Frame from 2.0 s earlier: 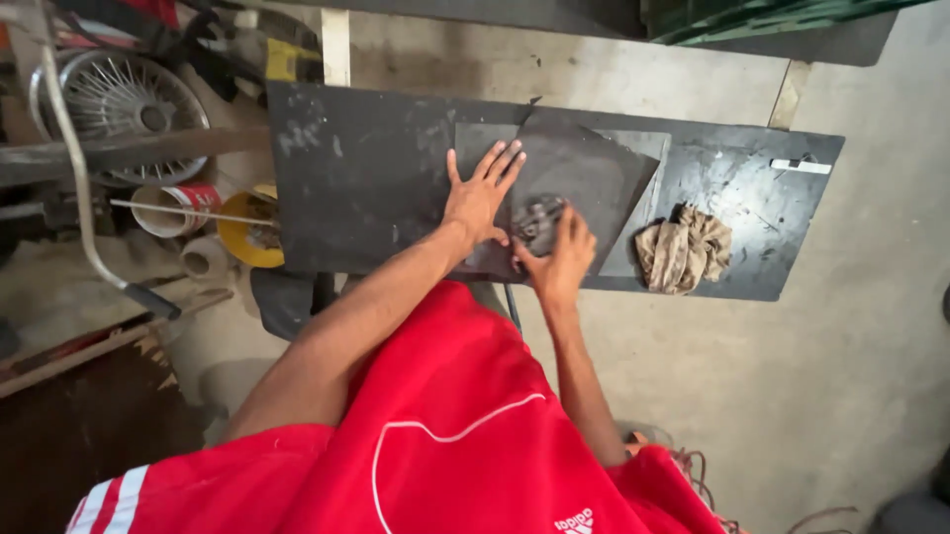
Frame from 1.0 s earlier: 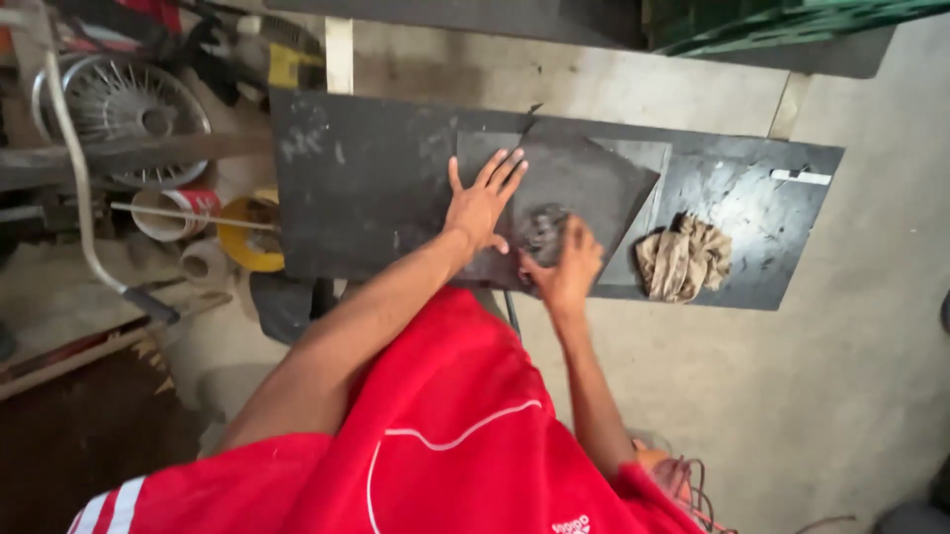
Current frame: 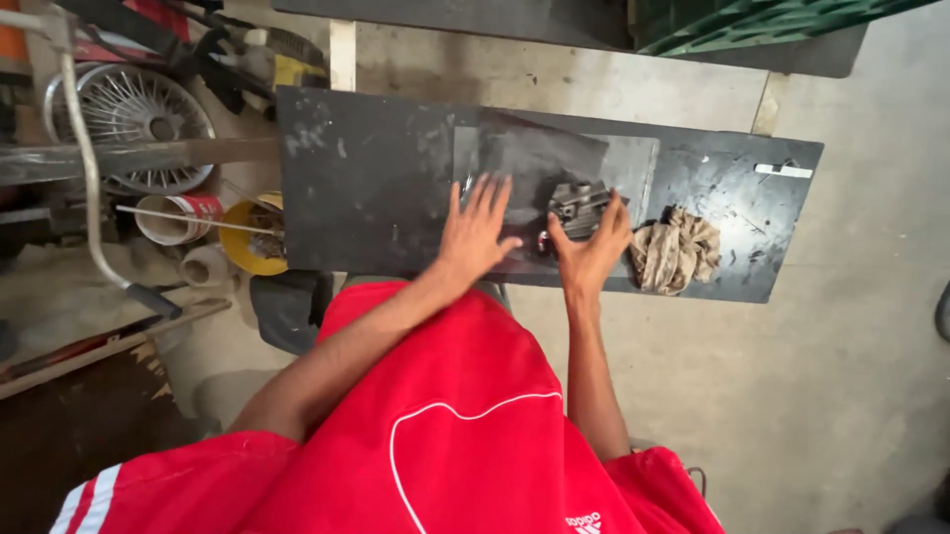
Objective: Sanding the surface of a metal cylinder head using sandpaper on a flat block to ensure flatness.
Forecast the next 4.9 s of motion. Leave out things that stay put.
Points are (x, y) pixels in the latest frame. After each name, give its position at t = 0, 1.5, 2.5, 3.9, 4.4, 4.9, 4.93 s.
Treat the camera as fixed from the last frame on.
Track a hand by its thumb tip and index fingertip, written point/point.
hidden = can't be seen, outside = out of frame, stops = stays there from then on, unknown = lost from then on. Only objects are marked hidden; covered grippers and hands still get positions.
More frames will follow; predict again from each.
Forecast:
metal cylinder head: (582, 211) (629, 259) (529, 248) (439, 203) (383, 159) (379, 210) (382, 215)
dirty beige rag: (675, 249) (675, 249) (672, 244) (423, 172) (492, 295) (381, 260) (399, 255)
worn dark sandpaper: (537, 193) (550, 202) (576, 192) stops
left hand: (516, 242)/(508, 169) (530, 254)/(514, 178) (484, 194)/(522, 173) (429, 141)/(475, 110) (265, 62)/(385, 49) (301, 121)/(412, 115) (301, 122)/(412, 115)
right hand: (546, 215)/(612, 185) (635, 245)/(645, 226) (649, 228)/(699, 224) (425, 155)/(451, 147) (504, 274)/(538, 267) (405, 242)/(422, 225) (403, 246)/(421, 228)

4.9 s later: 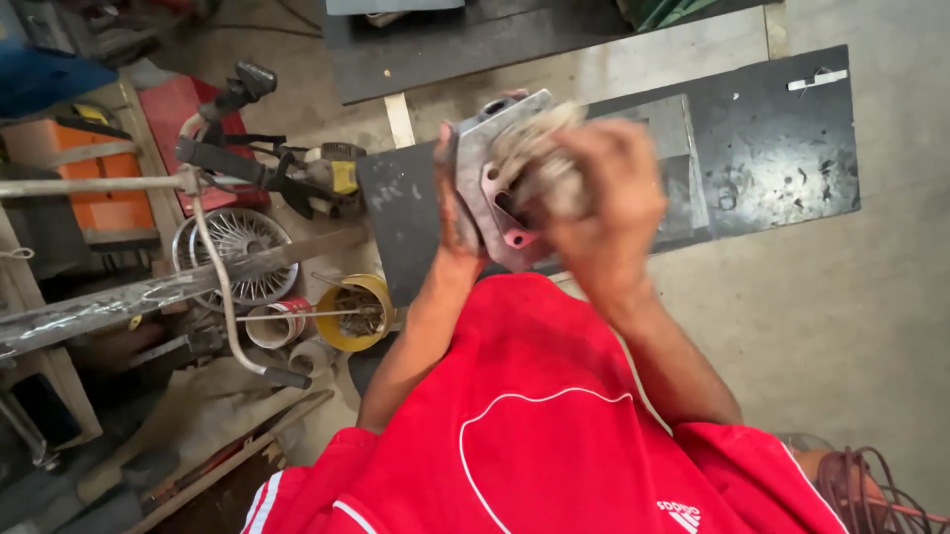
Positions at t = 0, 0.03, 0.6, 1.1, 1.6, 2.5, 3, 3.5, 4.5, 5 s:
metal cylinder head: (502, 178) (505, 181) (524, 180) (490, 159) (526, 148) (493, 166) (525, 168) (642, 185) (535, 259) (566, 220)
dirty beige rag: (543, 160) (558, 148) (682, 225) (507, 318) (551, 234) (464, 277) (536, 195) (609, 260) (789, 138) (796, 139)
left hand: (437, 123)/(509, 98) (438, 123)/(510, 98) (444, 125)/(517, 100) (426, 109)/(500, 83) (449, 113)/(528, 86) (413, 92)/(482, 87) (468, 113)/(527, 106) (576, 140)/(628, 117) (466, 252)/(499, 209) (530, 167)/(564, 163)
right hand: (540, 173)/(558, 141) (541, 173)/(558, 143) (662, 218)/(704, 195) (523, 340)/(516, 309) (529, 286)/(509, 247) (471, 322)/(458, 288) (505, 245)/(505, 204) (624, 280)/(619, 259) (755, 182)/(783, 137) (622, 171)/(559, 189)

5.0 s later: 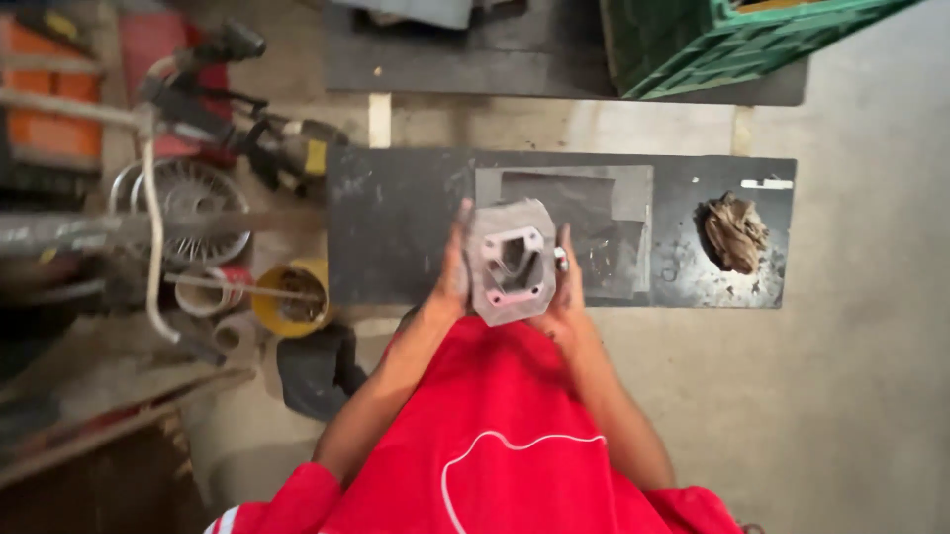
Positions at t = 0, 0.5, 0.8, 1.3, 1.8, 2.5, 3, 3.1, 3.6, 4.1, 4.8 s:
metal cylinder head: (511, 263) (567, 290) (581, 236) (563, 227) (581, 229) (561, 250) (592, 216) (590, 208) (549, 233) (580, 225) (577, 239)
worn dark sandpaper: (582, 230) (552, 232) (552, 237) (573, 229) (556, 243) (554, 245) (557, 244) (559, 238) (567, 224) (555, 238) (554, 240)
left hand: (480, 207)/(517, 208) (508, 207)/(500, 180) (526, 203)/(506, 168) (524, 219)/(528, 189) (530, 230)/(526, 192) (514, 268)/(526, 193) (509, 275)/(524, 195) stops
right hand: (571, 226)/(513, 230) (596, 288)/(590, 287) (552, 240)/(611, 228) (539, 238)/(597, 216) (556, 227)/(614, 215) (543, 246)/(599, 234) (564, 214)/(621, 205) (549, 223)/(607, 208) (534, 242)/(590, 226) (552, 220)/(612, 208) (552, 235)/(610, 218)

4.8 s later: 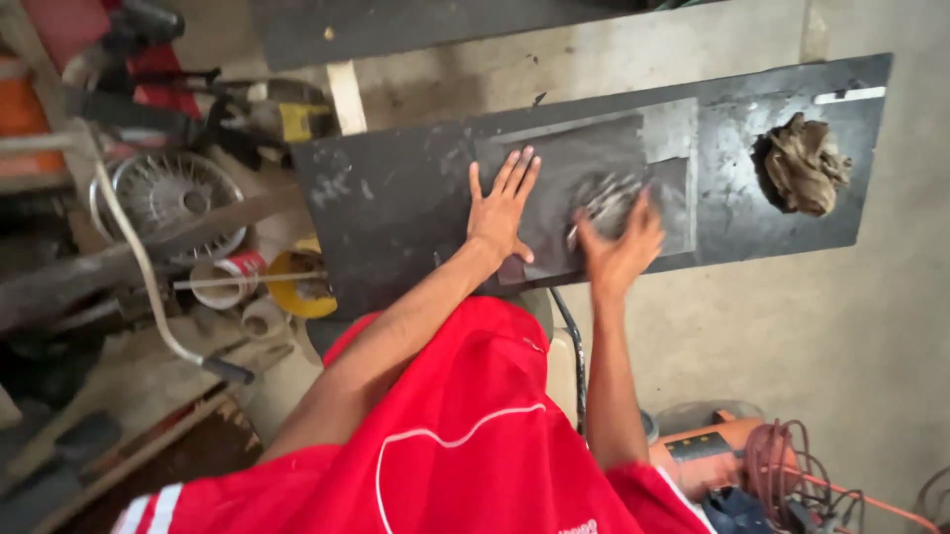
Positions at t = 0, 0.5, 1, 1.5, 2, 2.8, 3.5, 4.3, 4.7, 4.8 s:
metal cylinder head: (609, 205) (610, 172) (573, 223) (621, 176) (592, 206) (621, 210) (627, 192) (617, 176) (580, 191) (597, 217)
worn dark sandpaper: (579, 199) (585, 200) (589, 193) (588, 195) (616, 197) (601, 200) stops
right hand: (578, 201)/(649, 176) (556, 198)/(622, 170) (556, 226)/(622, 193) (566, 189)/(641, 169) (565, 213)/(635, 198) (581, 209)/(655, 191) (584, 193)/(657, 175) (559, 200)/(627, 176) (545, 222)/(612, 190) (571, 219)/(639, 196)

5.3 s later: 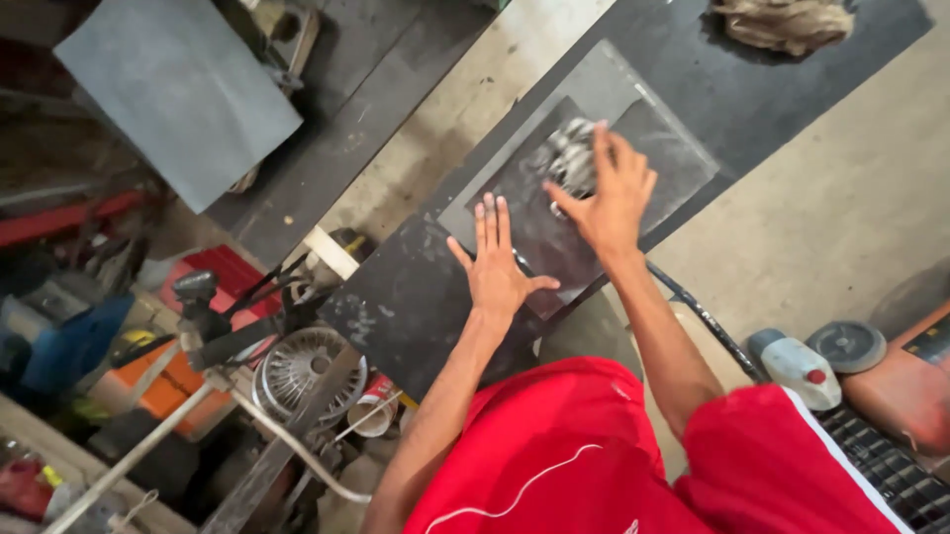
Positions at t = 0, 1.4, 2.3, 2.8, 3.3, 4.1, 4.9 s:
metal cylinder head: (577, 159) (562, 179) (623, 214) (580, 185) (591, 204) (640, 213) (626, 177)
worn dark sandpaper: (561, 203) (574, 201) (563, 201) (572, 210) (552, 194) (545, 206) (534, 219)
left hand: (556, 289)/(500, 203) (554, 292)/(504, 203) (585, 302)/(547, 270) (571, 284)/(522, 209) (572, 278)/(517, 209) (560, 263)/(514, 216) (589, 194)/(595, 180)
right hand: (542, 213)/(586, 148) (549, 225)/(595, 159) (593, 231)/(657, 189) (554, 221)/(603, 164) (575, 227)/(617, 162) (684, 196)/(621, 187) (669, 157)/(688, 145)

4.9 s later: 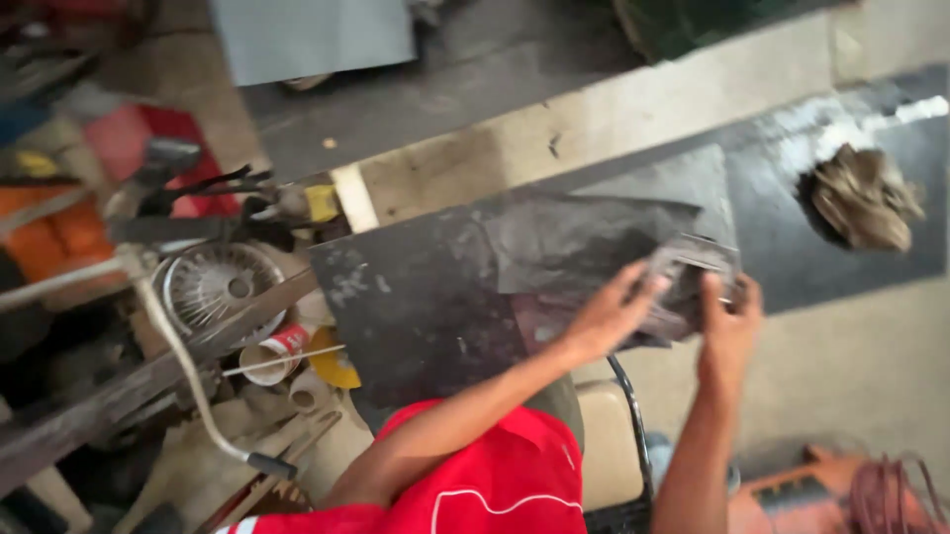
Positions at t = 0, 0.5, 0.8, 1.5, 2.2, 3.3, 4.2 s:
metal cylinder head: (692, 282) (789, 236) (780, 213) (772, 239) stops
blue-grey sandpaper sheet with yellow back: (315, 36) (315, 36) outside outside (172, 11) (324, 15) hidden
dark-handled paintbrush: hidden (425, 6) (425, 6) (425, 6) outside (546, 20) (859, 397)
left hand: (676, 286)/(669, 271) (462, 166)/(453, 146) (411, 68)/(394, 22) outside outside (426, 55)/(383, 2) (497, 303)/(489, 272)
right hand: (728, 282)/(744, 280) (824, 218)/(831, 222) (716, 172)/(737, 159) outside outside (584, 75)/(579, 62) (795, 455)/(830, 448)

